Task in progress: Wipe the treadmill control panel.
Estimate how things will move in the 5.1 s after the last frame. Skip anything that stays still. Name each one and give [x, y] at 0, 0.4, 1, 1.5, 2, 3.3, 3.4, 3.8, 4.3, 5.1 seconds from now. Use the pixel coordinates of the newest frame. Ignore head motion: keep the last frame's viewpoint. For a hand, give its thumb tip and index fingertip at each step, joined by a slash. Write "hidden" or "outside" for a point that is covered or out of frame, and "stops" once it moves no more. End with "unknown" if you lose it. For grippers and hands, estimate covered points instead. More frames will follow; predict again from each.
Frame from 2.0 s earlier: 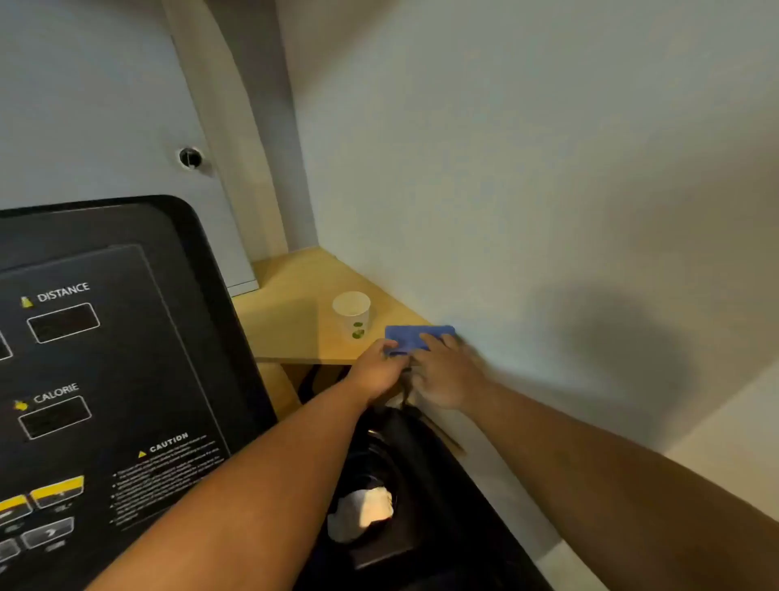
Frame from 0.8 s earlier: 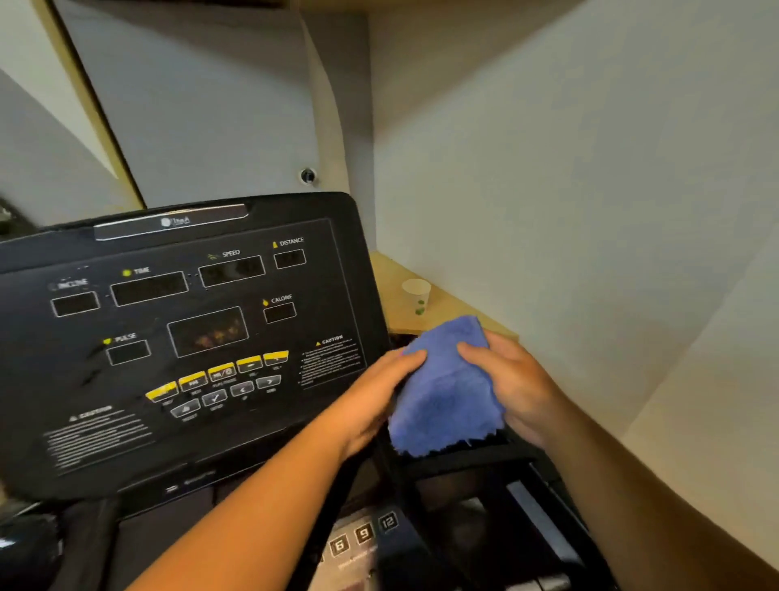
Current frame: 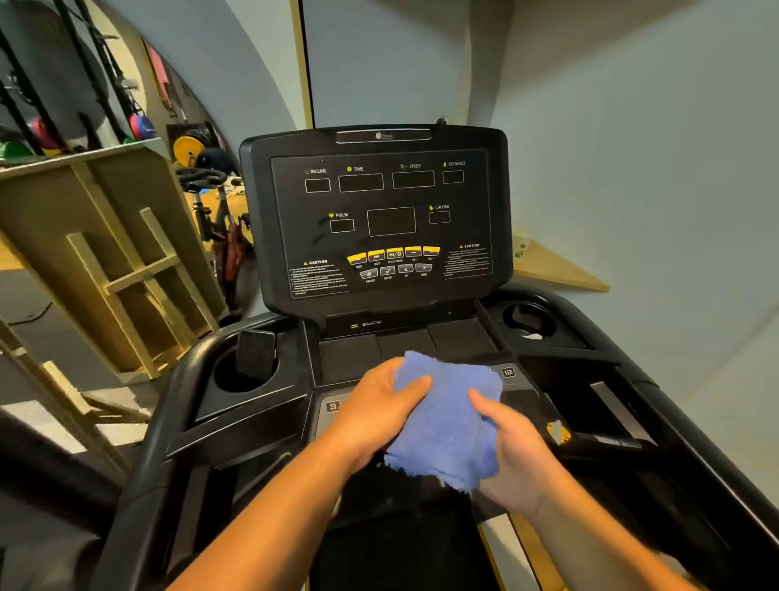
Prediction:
blue rag: [446, 420] [499, 409] [356, 423] [367, 402] [365, 417] [519, 387] [518, 386] [409, 411] [392, 399] [406, 412]
left hand: [432, 372]/[434, 365] [263, 444]/[274, 434] [271, 480]/[273, 529] [277, 477]/[273, 527] [277, 476]/[275, 523] [276, 475]/[278, 515] [275, 476]/[277, 516] [275, 476]/[279, 515] [275, 475]/[276, 516] [276, 478]/[273, 524]
right hand: [448, 420]/[433, 428] [509, 398]/[502, 394] [340, 485]/[339, 427] [341, 458]/[344, 402] [349, 477]/[337, 421] [507, 434]/[507, 386] [496, 426]/[508, 387] [419, 463]/[395, 417] [373, 453]/[367, 403] [425, 455]/[397, 415]

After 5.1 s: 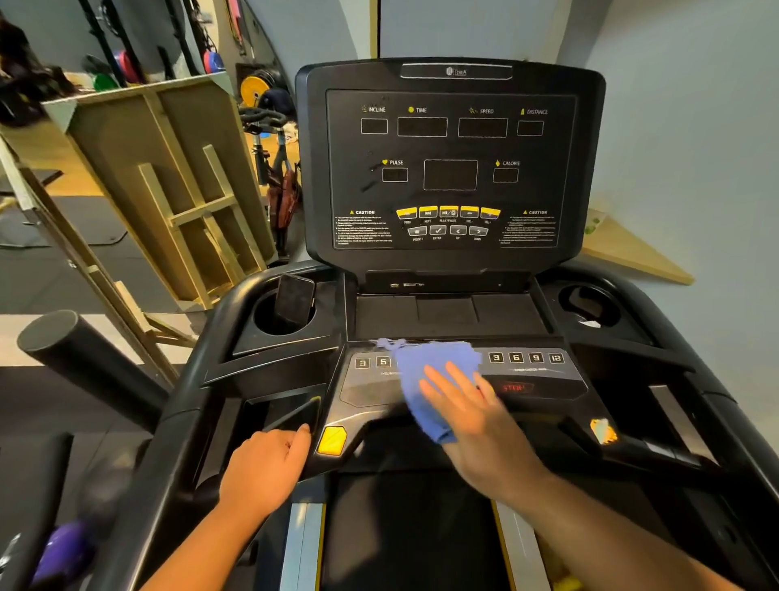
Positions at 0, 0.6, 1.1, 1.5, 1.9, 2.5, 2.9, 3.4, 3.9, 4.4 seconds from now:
blue rag: [437, 381] [422, 379] [555, 379] [559, 336] [543, 384] [416, 370] [420, 389] [492, 365] [427, 367] [404, 370]
right hand: [450, 428]/[427, 383] [414, 428]/[399, 378] [536, 434]/[537, 383] [531, 349]/[542, 324] [506, 420]/[518, 380] [392, 427]/[396, 373] [427, 441]/[409, 389] [483, 414]/[475, 365] [395, 403]/[403, 365] [375, 412]/[382, 366]

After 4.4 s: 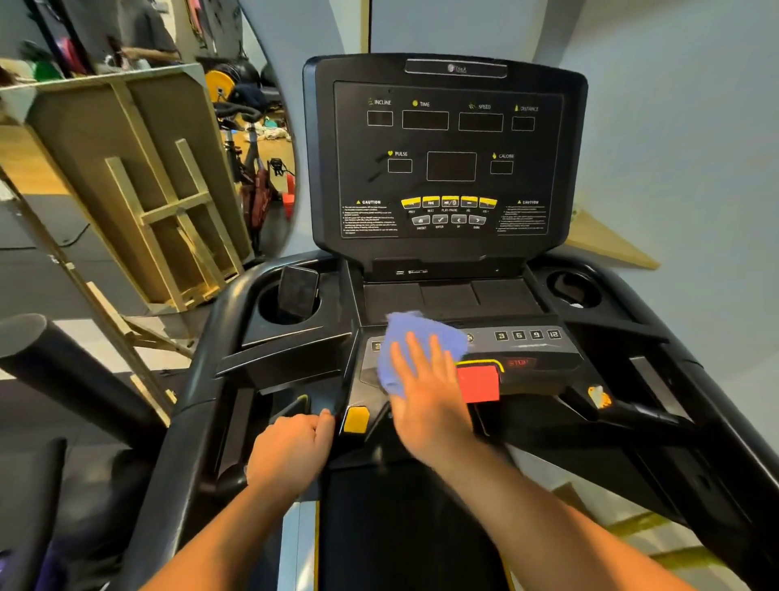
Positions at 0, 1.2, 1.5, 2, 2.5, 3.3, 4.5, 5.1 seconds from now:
blue rag: [420, 350] [584, 357] [403, 372] [408, 371] [399, 366] [565, 272] [381, 182] [364, 163]
left hand: [324, 405]/[322, 447] [324, 403]/[324, 442] [320, 408]/[322, 431] [325, 405]/[322, 447] [325, 404]/[314, 449] [335, 303]/[330, 328] [333, 298]/[318, 317] [337, 295]/[325, 314]
right hand: [395, 390]/[397, 348] [543, 367]/[564, 349] [400, 418]/[388, 372] [413, 416]/[394, 368] [403, 407]/[384, 369] [584, 251]/[565, 265] [389, 220]/[362, 185] [388, 192]/[358, 155]

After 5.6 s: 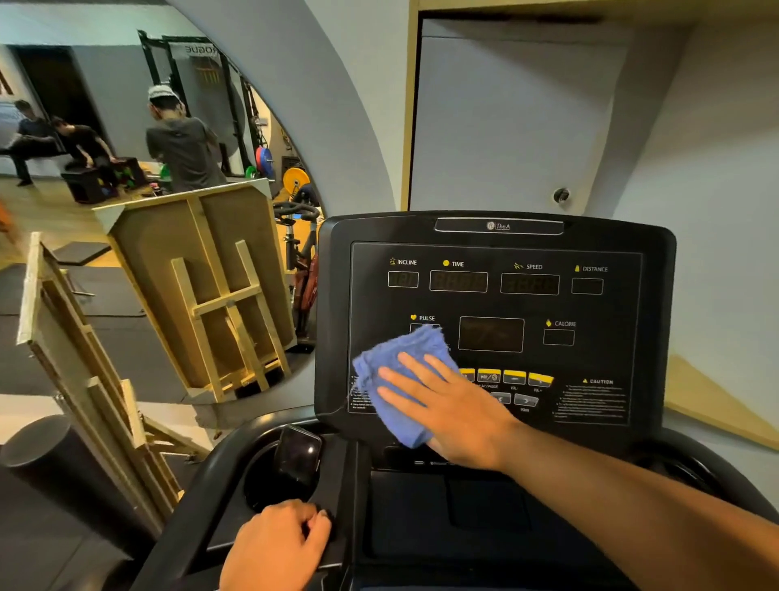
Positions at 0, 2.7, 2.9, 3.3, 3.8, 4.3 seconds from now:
blue rag: [404, 379] [399, 215] [329, 314] [360, 241] [370, 293] [346, 385]
right hand: [422, 423]/[385, 380] [364, 242]/[380, 187] [323, 362]/[306, 310] [355, 292]/[343, 237] [380, 338]/[363, 286] [360, 431]/[328, 395]

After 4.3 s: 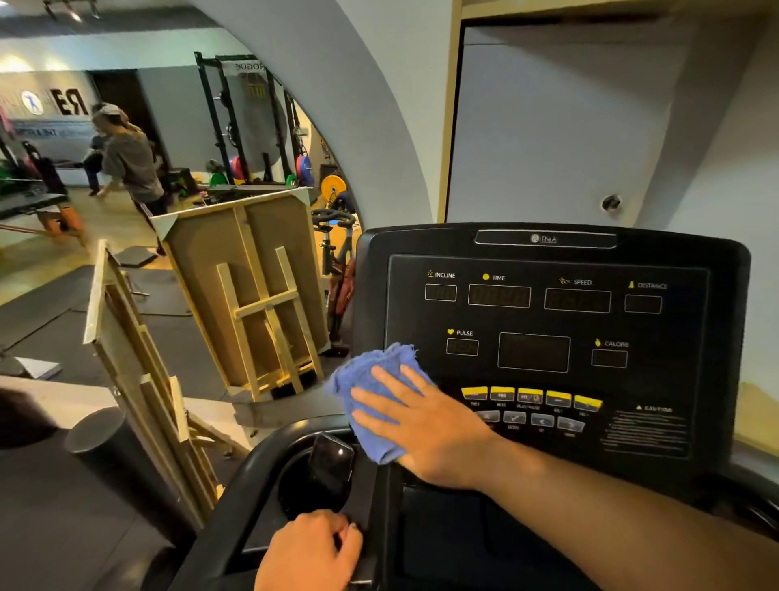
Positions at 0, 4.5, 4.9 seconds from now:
blue rag: [380, 397] [656, 240] [702, 262]
left hand: [364, 514]/[349, 526] [369, 527]/[356, 539] [337, 530]/[329, 545]
right hand: [393, 445]/[361, 406] [591, 256]/[629, 219] [649, 301]/[686, 253]

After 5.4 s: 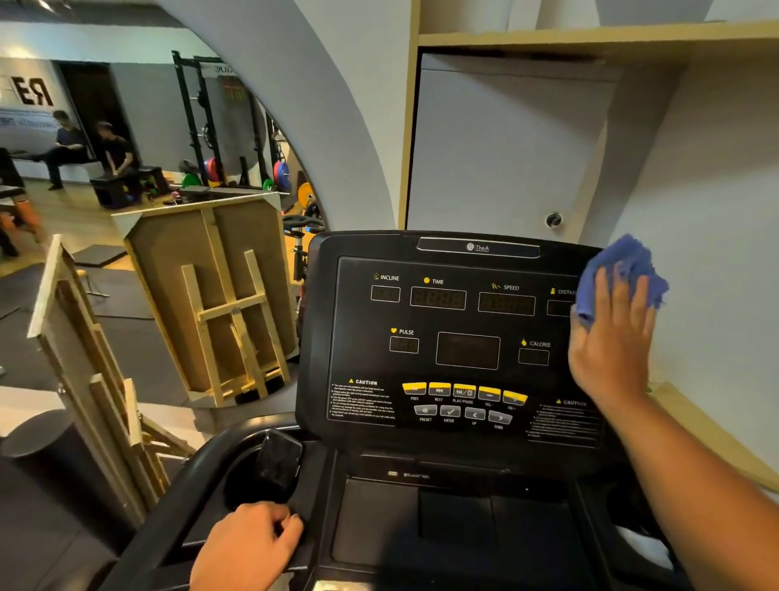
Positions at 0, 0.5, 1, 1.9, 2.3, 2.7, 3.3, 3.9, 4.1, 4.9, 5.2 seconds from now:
blue rag: [621, 279] [469, 418] [355, 437] [654, 504] [610, 534] outside outside outside [558, 535] [550, 566] [551, 552]
left hand: [303, 509]/[295, 520] [302, 509]/[290, 522] [303, 512]/[289, 531] [363, 486]/[372, 499] outside/[614, 553] [579, 542]/[575, 547] [511, 531]/[528, 527] [515, 553]/[503, 510] [514, 522]/[501, 474] [506, 454]/[526, 452] [497, 455]/[504, 446]
right hand: [579, 316]/[606, 275] [461, 475]/[446, 419] [371, 479]/[350, 447] [672, 457]/[644, 478] [671, 470]/[596, 456] [689, 546]/[563, 477] outside/[603, 573] [588, 580]/[580, 516] [611, 564]/[605, 507] [667, 505]/[517, 490] [609, 502]/[550, 497]

